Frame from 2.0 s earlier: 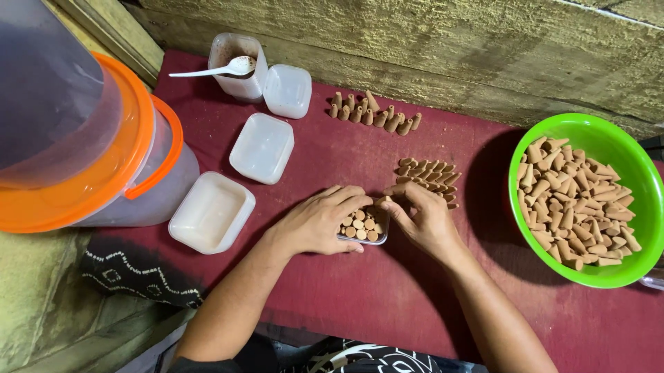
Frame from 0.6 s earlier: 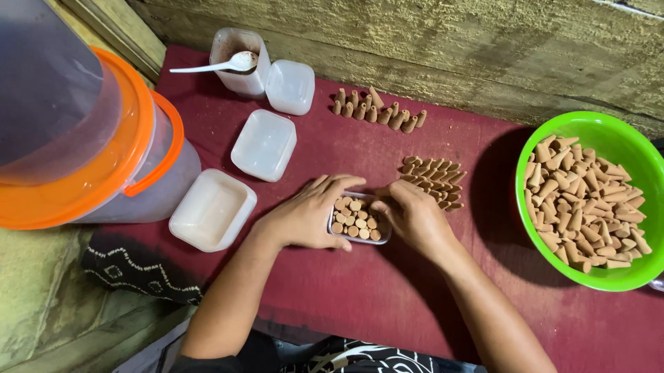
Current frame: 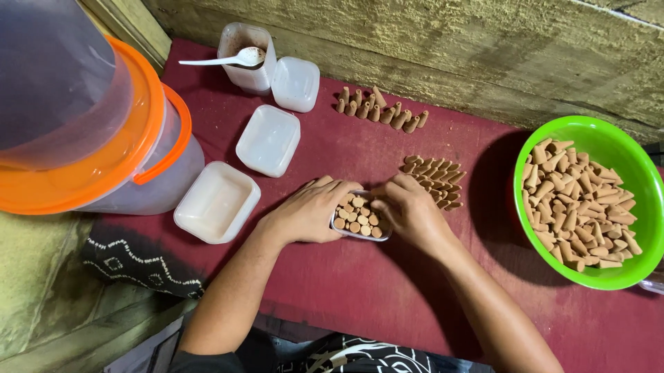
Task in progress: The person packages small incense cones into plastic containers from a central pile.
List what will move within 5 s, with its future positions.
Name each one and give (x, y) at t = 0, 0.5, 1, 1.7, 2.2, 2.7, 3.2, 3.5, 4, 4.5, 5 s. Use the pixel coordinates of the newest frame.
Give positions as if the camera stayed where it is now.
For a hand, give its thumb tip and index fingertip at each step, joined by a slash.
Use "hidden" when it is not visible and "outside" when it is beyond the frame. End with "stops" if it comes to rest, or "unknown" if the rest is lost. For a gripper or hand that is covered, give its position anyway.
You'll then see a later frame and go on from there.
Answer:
clear plastic container of incense cones: (360, 216) (363, 216) (361, 208) (366, 193) (368, 189) (372, 169) (356, 189) (357, 191) (366, 192) (369, 197) (379, 186)
left hand: (342, 237)/(362, 187) (340, 233)/(363, 190) (336, 230)/(359, 182) (357, 204)/(363, 156) (359, 202)/(361, 158) (355, 192)/(361, 144) (330, 169)/(350, 151) (341, 188)/(350, 152) (360, 184)/(352, 169) (365, 210)/(357, 178) (363, 188)/(360, 147)
right hand: (370, 206)/(374, 199) (372, 205)/(374, 197) (392, 202)/(388, 181) (381, 175)/(369, 162) (382, 171)/(374, 153) (412, 172)/(392, 144) (362, 219)/(387, 154) (365, 224)/(400, 150) (372, 204)/(385, 174) (371, 215)/(386, 188) (381, 195)/(392, 168)

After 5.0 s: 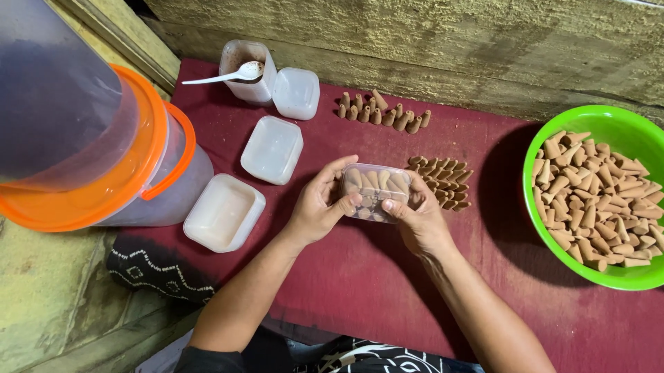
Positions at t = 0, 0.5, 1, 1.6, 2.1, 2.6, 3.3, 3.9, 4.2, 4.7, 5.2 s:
clear plastic container of incense cones: (376, 192) (375, 187) (370, 193) (377, 201) (380, 207) (379, 208) (374, 211) (376, 230) (378, 233) (379, 232) (391, 233)
left hand: (360, 195)/(355, 154) (355, 193)/(353, 155) (340, 172)/(348, 171) (379, 214)/(373, 175) (360, 195)/(375, 173) (361, 207)/(372, 173) (371, 205)/(368, 185) (362, 211)/(363, 214) (364, 206)/(367, 198) (373, 220)/(373, 204) (391, 239)/(391, 215)
right hand: (378, 200)/(389, 173) (411, 182)/(392, 158) (374, 233)/(394, 161) (384, 208)/(389, 173) (382, 211)/(392, 173) (373, 219)/(390, 178) (375, 214)/(384, 180) (462, 256)/(450, 232) (619, 215)/(609, 200) (583, 173)/(573, 156) (554, 184)/(564, 174)

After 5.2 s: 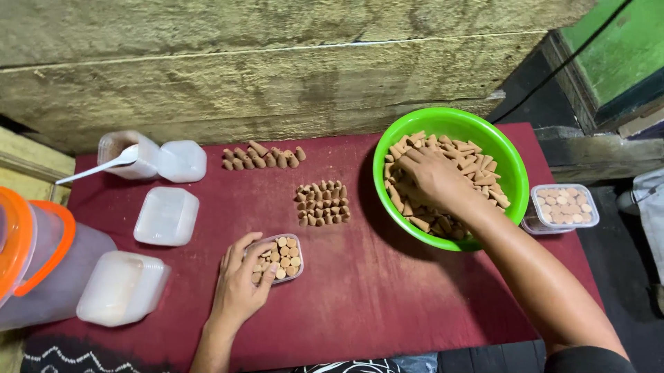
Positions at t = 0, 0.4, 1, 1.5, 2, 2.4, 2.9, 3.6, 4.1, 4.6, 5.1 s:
clear plastic container of incense cones: (274, 260) (272, 260) (269, 262) (264, 261) (267, 262) (267, 263) (267, 260) (277, 267) (274, 271) (271, 268) (251, 237)
small tan incense cone: hidden (409, 154) (271, 241) hidden hidden hidden hidden hidden hidden hidden hidden
left hand: (274, 266)/(271, 245) (278, 281)/(271, 257) (272, 280)/(269, 260) (271, 279)/(264, 264) (270, 277)/(262, 256) (271, 281)/(260, 257) (266, 279)/(260, 258) (258, 277)/(243, 241) (265, 270)/(262, 248) (262, 266)/(259, 246) (230, 222)/(254, 222)
right hand: (400, 180)/(404, 170) (406, 152)/(410, 151) (267, 248)/(267, 233) (276, 253)/(270, 253) (274, 250)/(273, 246) (282, 247)/(282, 244) (276, 251)/(277, 246) (279, 263)/(280, 242) (272, 266)/(269, 247) (272, 256)/(270, 242) (266, 273)/(257, 211)

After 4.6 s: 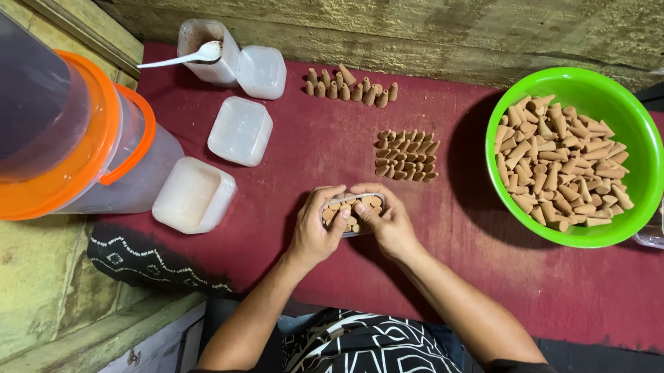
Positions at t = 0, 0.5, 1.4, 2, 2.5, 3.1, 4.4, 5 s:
clear plastic container of incense cones: (352, 213) (351, 177) (386, 179) (384, 180) (380, 162) (375, 146) (381, 178) (379, 167)
left hand: (346, 209)/(344, 187) (332, 154)/(350, 161) (382, 196)/(376, 162) (381, 185)/(368, 162) (350, 180)/(348, 145) (342, 135)/(357, 118) (372, 185)/(372, 171) (371, 185)/(374, 181)
right hand: (354, 200)/(352, 185) (360, 220)/(375, 150) (392, 190)/(396, 148) (388, 197)/(393, 158) (384, 187)/(400, 141) (406, 151)/(393, 126) (404, 191)/(394, 180) (392, 185)/(384, 179)

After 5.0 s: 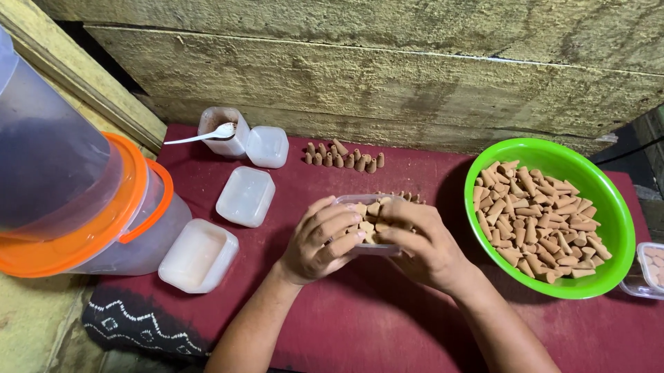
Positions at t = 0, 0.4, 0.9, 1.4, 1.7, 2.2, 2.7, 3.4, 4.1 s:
clear plastic container of incense cones: (368, 223) (368, 225) (368, 232) (374, 243) (369, 234) (370, 216) (371, 215) (373, 220) (362, 222)
left hand: (363, 239)/(365, 235) (363, 242)/(362, 219) (363, 254)/(360, 214) (370, 264)/(368, 226) (372, 257)/(359, 225) (374, 244)/(366, 231) (375, 242)/(360, 235) (365, 243)/(364, 250) (352, 230)/(348, 180)
right hand: (381, 239)/(373, 233) (383, 242)/(390, 220) (379, 254)/(388, 214) (379, 264)/(379, 234) (383, 250)/(386, 222) (386, 234)/(382, 228) (385, 241)/(386, 223) (377, 238)/(386, 214) (383, 227)/(371, 225)

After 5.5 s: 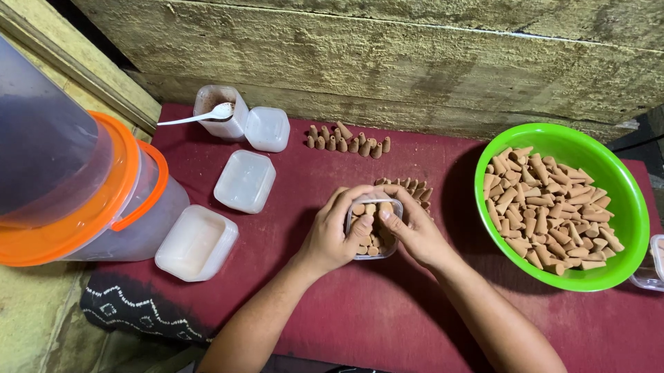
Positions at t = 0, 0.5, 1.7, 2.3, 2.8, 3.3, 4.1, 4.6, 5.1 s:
clear plastic container of incense cones: (372, 227) (375, 231) (353, 243) stops
clear rectangular plastic lid: (245, 181) (245, 181) (245, 181) (245, 181) (243, 183) (238, 185) (334, 182) (448, 179) (430, 185)
left hand: (369, 216)/(371, 189) (375, 223)/(376, 195) (315, 246)/(312, 223) (260, 259)/(256, 239) (272, 252)/(269, 237) (273, 256)/(270, 242) (327, 196)/(331, 184) (419, 165)/(429, 118) (390, 160)/(414, 152)
right hand: (380, 206)/(370, 185) (378, 212)/(372, 190) (393, 229)/(385, 210) (280, 205)/(276, 198) (260, 197)/(263, 197) (254, 204)/(256, 205) (366, 220)/(350, 217) (482, 160)/(461, 156) (466, 175)/(467, 143)

